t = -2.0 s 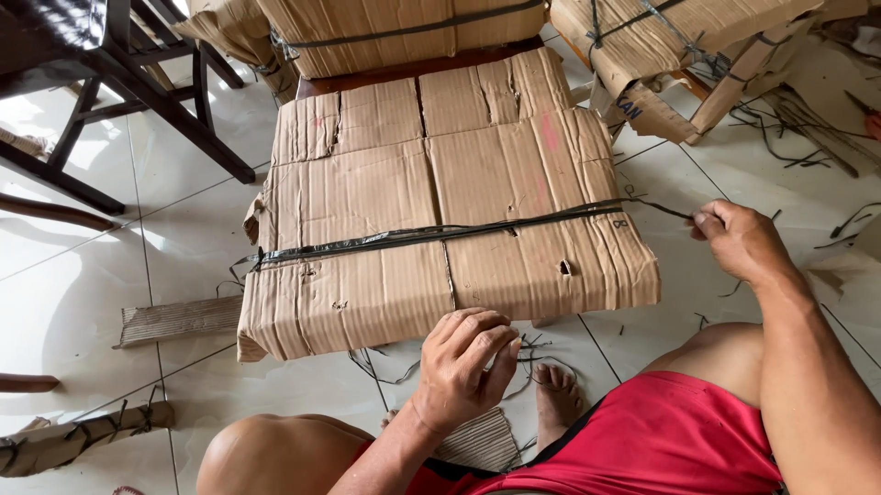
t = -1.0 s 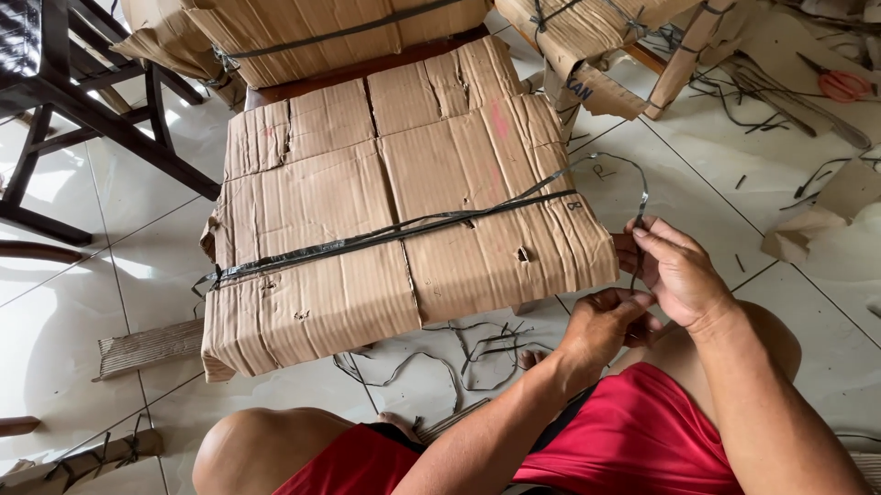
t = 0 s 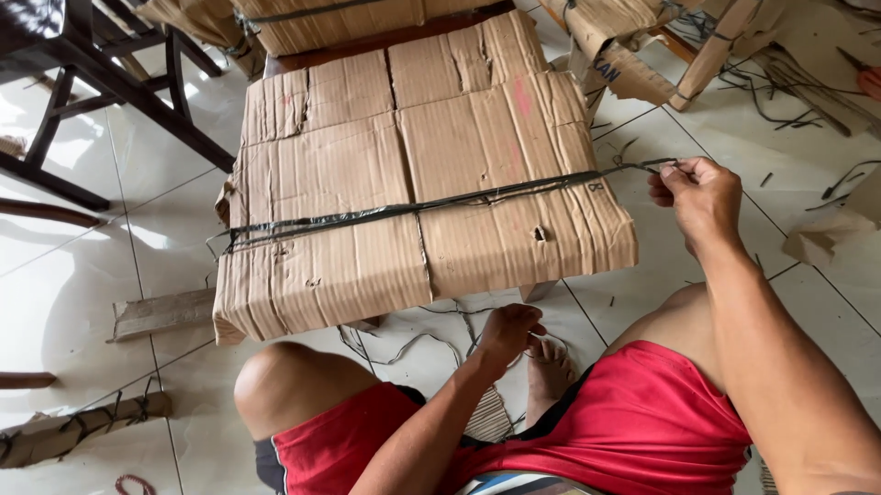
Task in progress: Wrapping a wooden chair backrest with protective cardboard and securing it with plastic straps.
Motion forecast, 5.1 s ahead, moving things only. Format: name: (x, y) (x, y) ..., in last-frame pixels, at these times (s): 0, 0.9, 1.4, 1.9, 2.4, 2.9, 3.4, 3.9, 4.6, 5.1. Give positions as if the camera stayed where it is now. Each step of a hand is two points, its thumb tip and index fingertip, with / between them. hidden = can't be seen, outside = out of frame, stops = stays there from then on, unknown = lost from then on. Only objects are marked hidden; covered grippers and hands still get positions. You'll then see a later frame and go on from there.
loose black plastic strap: (592, 175) (577, 163) (579, 167) (578, 170) (574, 172) (564, 155) (515, 124) (427, 147) (484, 189) (481, 201)
left hand: (534, 315)/(542, 317) (514, 313)/(523, 316) (514, 309)/(517, 312) (516, 283)/(504, 276) (499, 270)/(511, 272) (455, 284)/(469, 286) (412, 296)/(426, 302) (372, 322)/(382, 319) (318, 340)/(326, 341) (278, 354)/(287, 367)
right hand: (666, 172)/(664, 172) (650, 171)/(650, 170) (621, 197)/(619, 201) (601, 212)/(598, 214) (597, 213)/(591, 211) (631, 143)/(628, 141) (590, 113)/(593, 116) (447, 138)/(455, 146) (322, 207)/(333, 206) (310, 221)/(309, 219)

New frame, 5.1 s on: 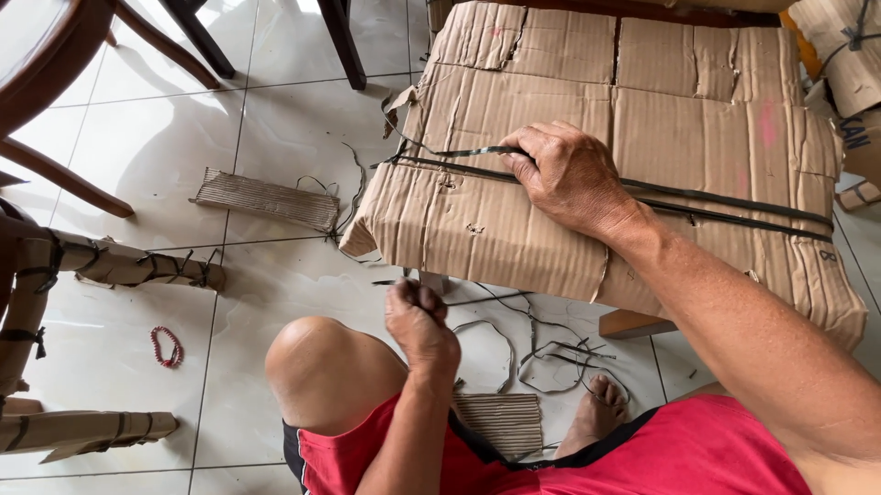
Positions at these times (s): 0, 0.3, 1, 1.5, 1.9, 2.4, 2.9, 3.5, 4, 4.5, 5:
loose black plastic strap: (716, 199) (709, 203) (727, 198) (732, 199) (736, 195) (732, 199) (738, 197) (736, 193) (761, 191) (743, 144) (749, 129)
cardboard-wrapped wooden chair: (611, 151) (611, 151) (611, 151) (611, 151) (611, 151) (611, 151) (611, 151) (622, 140) (641, 142) (645, 149) (645, 149)
left hand: (399, 277)/(408, 293) (401, 278)/(416, 292) (439, 280)/(457, 295) (433, 273)/(441, 278) (392, 233)/(404, 235) (380, 251)/(393, 245) (470, 277)/(453, 274) (471, 257)/(468, 167) (465, 248)/(468, 190) (342, 220)/(360, 205) (450, 275)/(455, 275)
right hand: (510, 155)/(505, 153) (506, 154)/(500, 147) (520, 327)/(513, 296) (513, 310)/(507, 311) (521, 276)/(523, 293) (524, 269)/(527, 295) (508, 280)/(512, 307) (513, 284)/(517, 304) (514, 278)/(508, 284) (527, 273)/(526, 276) (525, 262)/(519, 266)

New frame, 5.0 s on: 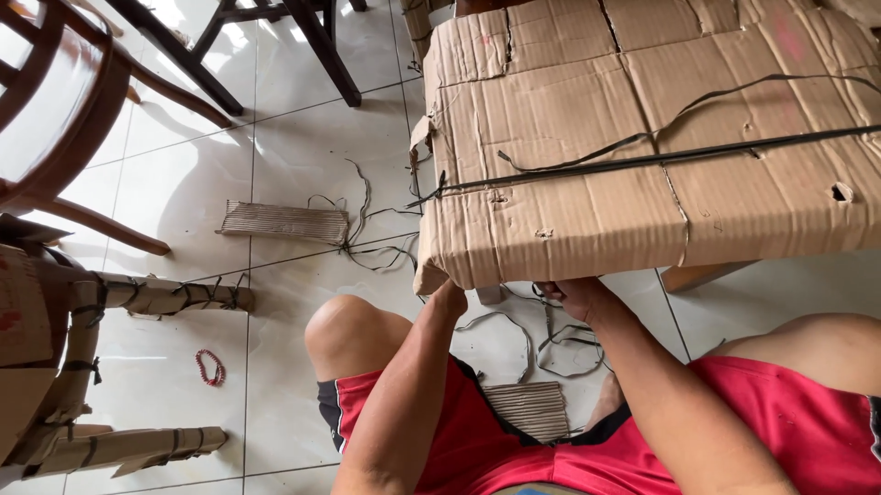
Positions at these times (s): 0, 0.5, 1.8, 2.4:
loose black plastic strap: (743, 85) (743, 82) (796, 65) (778, 65)
left hand: (468, 275)/(473, 274) (465, 268)/(471, 265) (388, 200)/(396, 200) (309, 71)/(316, 72)
right hand: (541, 250)/(536, 255) (529, 260)/(530, 266) (676, 80)/(685, 82) (684, 22)/(689, 26)

